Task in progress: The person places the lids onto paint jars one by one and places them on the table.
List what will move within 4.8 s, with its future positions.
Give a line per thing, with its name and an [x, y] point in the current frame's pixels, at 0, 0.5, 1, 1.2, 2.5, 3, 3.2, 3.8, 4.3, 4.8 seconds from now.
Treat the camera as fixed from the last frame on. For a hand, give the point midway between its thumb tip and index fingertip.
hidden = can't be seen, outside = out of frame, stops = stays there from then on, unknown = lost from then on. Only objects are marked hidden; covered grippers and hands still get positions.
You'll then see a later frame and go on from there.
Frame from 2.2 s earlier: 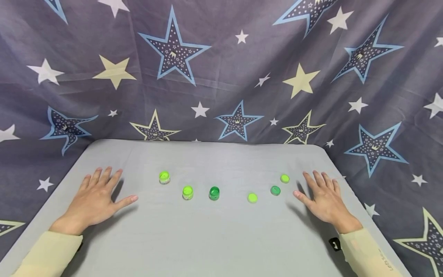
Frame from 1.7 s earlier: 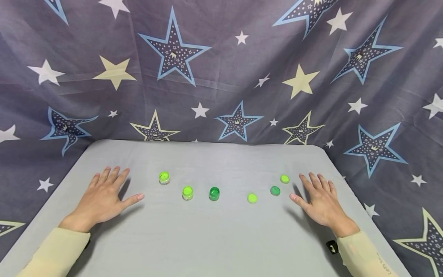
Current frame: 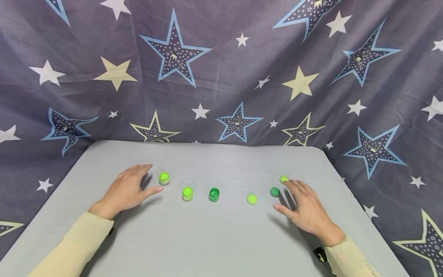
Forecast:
small lime green paint jar: [165, 179] [165, 179] [165, 179] [165, 179] [165, 179] [164, 180] [164, 182] [177, 191] [187, 199] [195, 203]
left hand: [152, 176] [158, 176] [161, 176] [161, 176] [162, 181] [162, 182] [162, 185] [175, 194] [186, 201] [193, 207]
right hand: [273, 192] [270, 192] [265, 193] [265, 193] [255, 195] [251, 197] [250, 198] [246, 198] [244, 199] [246, 202]

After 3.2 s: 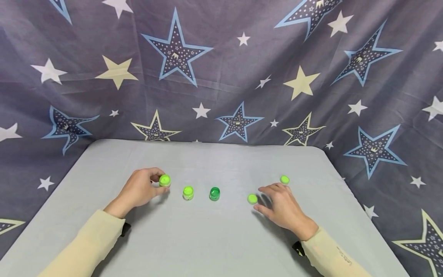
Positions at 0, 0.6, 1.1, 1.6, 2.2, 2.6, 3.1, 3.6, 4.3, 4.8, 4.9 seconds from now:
small lime green paint jar: [165, 181] [178, 190] [188, 198] [196, 202] [203, 205] [208, 205] [212, 206] [216, 209] [223, 215] stops
lime green jar lid: [253, 199] [253, 199] [252, 198] [252, 198] [253, 199] [251, 198] [247, 199] [239, 201] [232, 206] [228, 211] [227, 211]
left hand: [163, 183] [176, 193] [186, 200] [194, 206] [200, 209] [205, 207] [209, 209] [213, 211] [219, 217] stops
right hand: [250, 197] [246, 197] [245, 198] [247, 201] [248, 201] [245, 200] [241, 201] [232, 203] [226, 208] [222, 213] [221, 214]

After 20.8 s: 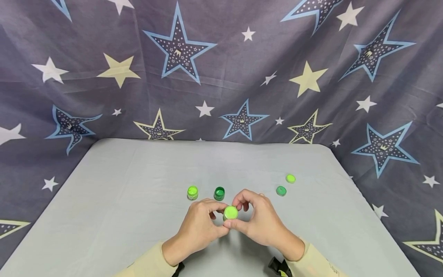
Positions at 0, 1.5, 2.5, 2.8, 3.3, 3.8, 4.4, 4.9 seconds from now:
small lime green paint jar: [230, 215] [229, 215] [229, 214] [228, 213] [224, 209] [214, 202] [191, 187] [176, 177]
lime green jar lid: [231, 212] [230, 211] [229, 211] [228, 209] [224, 206] [214, 199] [191, 184] [176, 174]
left hand: [225, 217] [225, 216] [225, 216] [223, 214] [221, 210] [211, 204] [189, 189] [174, 178]
right hand: [223, 216] [222, 214] [221, 214] [220, 210] [227, 201] [230, 202] [240, 202] [245, 200]

